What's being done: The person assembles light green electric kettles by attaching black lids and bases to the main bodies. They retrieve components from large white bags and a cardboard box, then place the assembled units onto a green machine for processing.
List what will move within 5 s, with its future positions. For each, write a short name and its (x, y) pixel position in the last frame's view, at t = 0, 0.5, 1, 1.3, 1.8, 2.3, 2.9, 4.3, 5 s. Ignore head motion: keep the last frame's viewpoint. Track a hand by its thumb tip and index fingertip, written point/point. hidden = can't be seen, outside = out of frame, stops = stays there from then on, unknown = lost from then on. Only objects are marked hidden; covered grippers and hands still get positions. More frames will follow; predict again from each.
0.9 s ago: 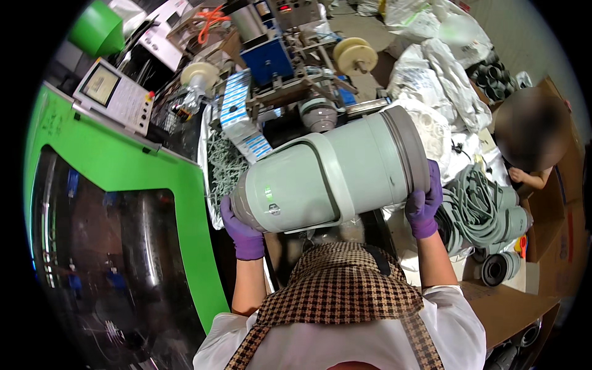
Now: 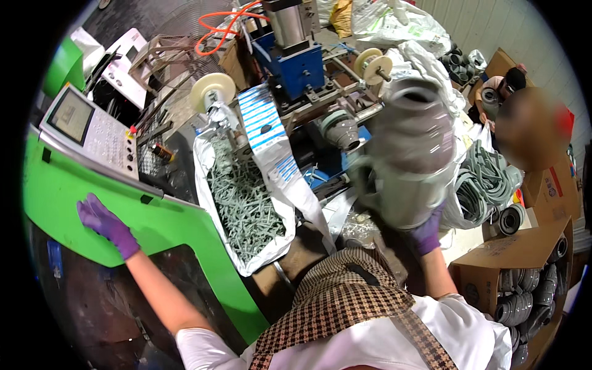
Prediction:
assembled green kettle with gray ends: (409, 155) (475, 114) hidden hidden hidden hidden (464, 129) stops
green sliding machine door with window: (125, 277) (128, 300) outside hidden hidden hidden (159, 356) (133, 296) (133, 296)
light green kettle body shell: hidden hidden hidden hidden outside hidden (302, 223) (357, 195) (295, 249)
star-shaped green plastic sprue: hidden hidden hidden hidden hidden (125, 339) (310, 209) (167, 273) hidden
left hand: (91, 198)/(80, 200) (104, 174)/(107, 170) (148, 340)/(166, 336) outside outside outside (121, 224)/(122, 225) (201, 217)/(179, 203) (288, 294)/(280, 282)
right hand: (441, 200)/(417, 189) (461, 132)/(467, 130) (241, 227)/(235, 233) (171, 345)/(169, 344) (108, 360)/(106, 355) (149, 355)/(145, 350) (340, 229)/(334, 226) (385, 168)/(387, 170) (294, 164)/(292, 154)

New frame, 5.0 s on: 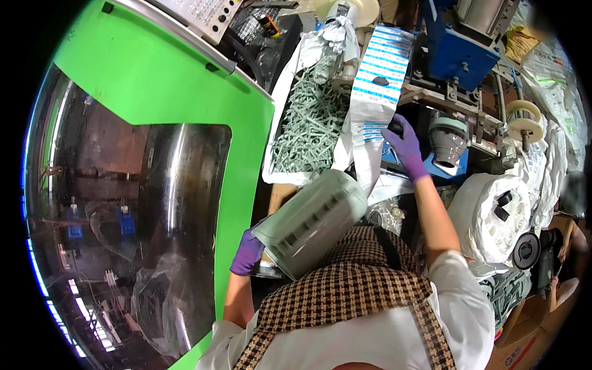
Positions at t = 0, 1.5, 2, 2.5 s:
light green kettle body shell: (310, 224) (274, 223) (384, 345) outside
small trimming knife: (396, 128) (368, 188) hidden hidden
left hand: (278, 237)/(283, 221) (281, 206)/(289, 189) (327, 235)/(337, 216) outside
right hand: (383, 133)/(390, 121) (368, 203)/(366, 184) (396, 277)/(428, 279) (398, 355)/(414, 357)

